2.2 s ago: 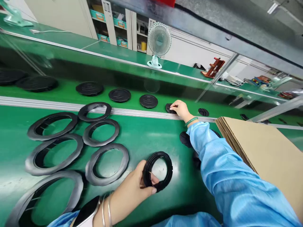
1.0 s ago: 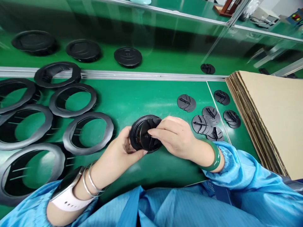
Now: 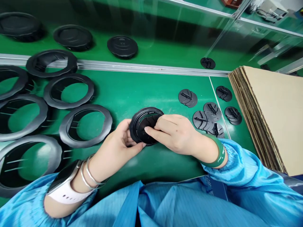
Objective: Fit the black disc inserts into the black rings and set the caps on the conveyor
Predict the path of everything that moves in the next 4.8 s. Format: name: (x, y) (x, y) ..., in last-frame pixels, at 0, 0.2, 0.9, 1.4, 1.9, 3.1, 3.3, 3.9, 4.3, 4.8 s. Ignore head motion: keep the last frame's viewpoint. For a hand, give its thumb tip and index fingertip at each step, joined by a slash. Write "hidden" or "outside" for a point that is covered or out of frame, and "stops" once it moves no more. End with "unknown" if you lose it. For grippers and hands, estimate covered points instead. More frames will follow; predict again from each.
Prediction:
black plastic ring: (147, 126) (148, 127) (147, 129) (150, 129) (147, 126) (134, 118) (135, 118) (145, 127) stops
black ribbed disc insert: (148, 128) (149, 128) (148, 130) (150, 131) (150, 127) (163, 115) (162, 113) (147, 127) stops
left hand: (147, 143)/(141, 129) (148, 144)/(141, 130) (147, 146)/(142, 130) (147, 147)/(143, 132) (149, 143)/(141, 126) (137, 132)/(126, 119) (143, 135)/(125, 121) (151, 144)/(143, 127) (151, 143)/(142, 127) (151, 144)/(141, 130)
right hand: (154, 132)/(148, 131) (154, 132)/(151, 132) (151, 133)/(152, 133) (154, 134)/(156, 139) (153, 129)/(148, 128) (162, 117)/(159, 108) (162, 114)/(161, 110) (150, 130)/(148, 128) stops

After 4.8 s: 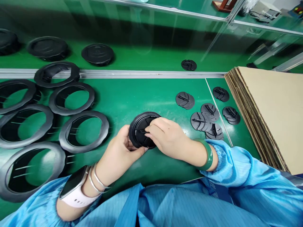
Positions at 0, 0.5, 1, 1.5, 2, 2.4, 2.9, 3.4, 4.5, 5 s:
black plastic ring: (145, 131) (144, 128) (146, 135) (144, 141) (150, 121) (151, 109) (106, 42) (110, 50) stops
black plastic ring: (84, 131) (84, 131) (84, 131) (84, 131) (84, 131) (149, 168) (147, 141) (145, 139) (139, 131) (140, 131)
black ribbed disc insert: (146, 131) (145, 129) (146, 137) (144, 141) (152, 121) (152, 107) (106, 41) (110, 49) stops
black ribbed disc insert: (189, 65) (189, 65) (189, 65) (189, 65) (189, 65) (189, 65) (189, 65) (173, 58) (139, 132) (141, 131)
left hand: (150, 146)/(140, 133) (150, 147)/(138, 125) (145, 139)/(141, 130) (143, 143)/(140, 136) (90, 157)/(90, 139) (133, 178)/(138, 175) (143, 160)/(144, 139) (141, 156)/(140, 139) (143, 147)/(133, 130) (143, 148)/(133, 131)
right hand: (148, 133)/(146, 131) (152, 125)/(148, 111) (149, 124)/(153, 124) (144, 144)/(145, 129) (155, 116)/(153, 111) (165, 104)/(159, 102) (112, 53)/(111, 46) (175, 61)/(177, 61) (146, 134)/(144, 134) (147, 135)/(145, 136)

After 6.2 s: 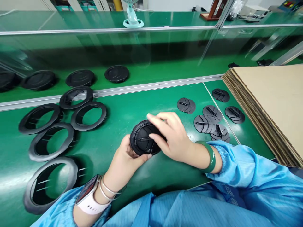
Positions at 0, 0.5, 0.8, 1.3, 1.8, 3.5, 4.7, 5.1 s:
black plastic ring: (147, 138) (147, 142) (148, 143) (146, 150) (148, 140) (136, 67) stops
black plastic ring: (89, 116) (89, 116) (89, 116) (89, 116) hidden (155, 142) (153, 136) (153, 135)
black ribbed disc insert: (148, 139) (147, 144) (148, 144) (146, 150) (150, 138) (136, 66) stops
black ribbed disc insert: (186, 105) (186, 105) (186, 105) (186, 105) (186, 105) (186, 105) (154, 135) (154, 136)
left hand: (153, 153)/(141, 137) (148, 147)/(141, 135) (146, 145)/(142, 136) (147, 149)/(145, 140) (93, 111)/(91, 98) (156, 156)/(153, 148) (158, 149)/(148, 135) (158, 150)/(148, 135)
right hand: (152, 134)/(147, 121) (152, 132)/(152, 129) (150, 135)/(152, 129) (146, 152)/(147, 138) (152, 133)/(149, 123) (149, 74)/(147, 68) (156, 137)/(153, 137) (158, 139)/(152, 139)

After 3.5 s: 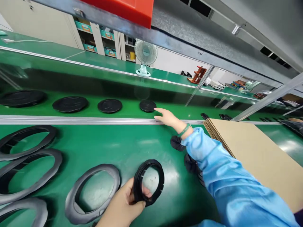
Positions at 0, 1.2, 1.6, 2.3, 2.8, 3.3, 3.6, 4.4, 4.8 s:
black plastic ring: (149, 182) (150, 174) (151, 174) (152, 174) (151, 172) (152, 178) (152, 179) (160, 162) (160, 155)
black plastic ring: (93, 193) (93, 193) (93, 193) (93, 193) (93, 193) (93, 193) (93, 193) (93, 193) (127, 207)
black ribbed disc insert: (178, 143) (153, 174) (153, 174) (154, 175) (153, 173) (152, 179) (152, 180) (161, 160) (161, 153)
left hand: (150, 201)/(147, 191) (153, 192)/(143, 172) (153, 193)/(144, 172) (152, 194)/(144, 180) (153, 191)/(142, 170) (149, 181)/(144, 170) (149, 181)/(145, 171) (122, 223)/(125, 193) (116, 207)/(116, 217)
right hand: (153, 115)/(152, 110) (154, 177)/(151, 176) (155, 178)/(149, 179) (154, 178)/(150, 177) (159, 169)/(157, 156) (154, 168)/(159, 167) (153, 171)/(156, 167) (163, 157)/(160, 152) (167, 148)/(163, 146)

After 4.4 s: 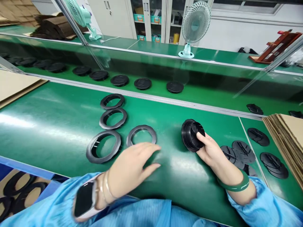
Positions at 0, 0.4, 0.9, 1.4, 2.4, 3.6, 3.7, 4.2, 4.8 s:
black plastic ring: (193, 135) (193, 131) (198, 128) (201, 91) (187, 90) stops
black plastic ring: (142, 137) (164, 153) (178, 147) (178, 147) (180, 144) stops
black ribbed disc insert: (195, 134) (195, 130) (198, 127) (201, 90) (187, 90) stops
black ribbed disc insert: (228, 154) (228, 154) (228, 154) (223, 152) (212, 147) (181, 144) stops
left hand: (157, 164)/(160, 147) (158, 148)/(156, 156) (184, 152)/(181, 136) (181, 150)/(181, 149) (179, 158)/(174, 145) (178, 157)/(173, 141) (178, 157)/(173, 141) (178, 158)/(174, 142) (181, 157)/(173, 140)
right hand: (196, 133)/(193, 130) (202, 128)/(197, 125) (209, 127)/(201, 124) (199, 95)/(199, 89) (212, 146)/(210, 146) (183, 146)/(181, 148) (183, 146)/(181, 147) (183, 148)/(181, 148) (188, 141)/(188, 130)

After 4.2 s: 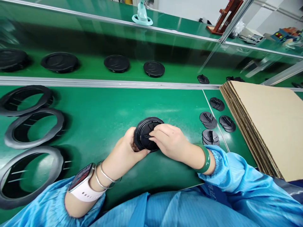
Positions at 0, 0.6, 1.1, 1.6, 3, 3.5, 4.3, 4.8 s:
black plastic ring: (150, 134) (149, 133) (152, 137) (150, 144) (171, 58) (162, 67) stops
black plastic ring: (28, 177) (28, 177) (28, 177) (28, 177) (151, 147) (151, 148) (144, 132) (142, 131)
black ribbed disc insert: (151, 135) (150, 134) (152, 138) (150, 144) (171, 57) (162, 66) stops
black ribbed disc insert: (203, 79) (203, 79) (203, 79) (203, 79) (203, 79) (192, 74) (143, 132) (143, 131)
left hand: (150, 149)/(143, 134) (152, 148)/(142, 132) (149, 141)/(145, 130) (149, 144)/(146, 135) (146, 164)/(150, 146) (143, 161)/(149, 147) (144, 147)/(139, 130) (146, 146)/(137, 130)
right hand: (152, 138)/(151, 138) (156, 130)/(153, 117) (154, 127)/(158, 127) (148, 144)/(151, 131) (170, 67)/(170, 61) (191, 73)/(195, 72) (153, 132)/(149, 132) (149, 135)/(147, 134)

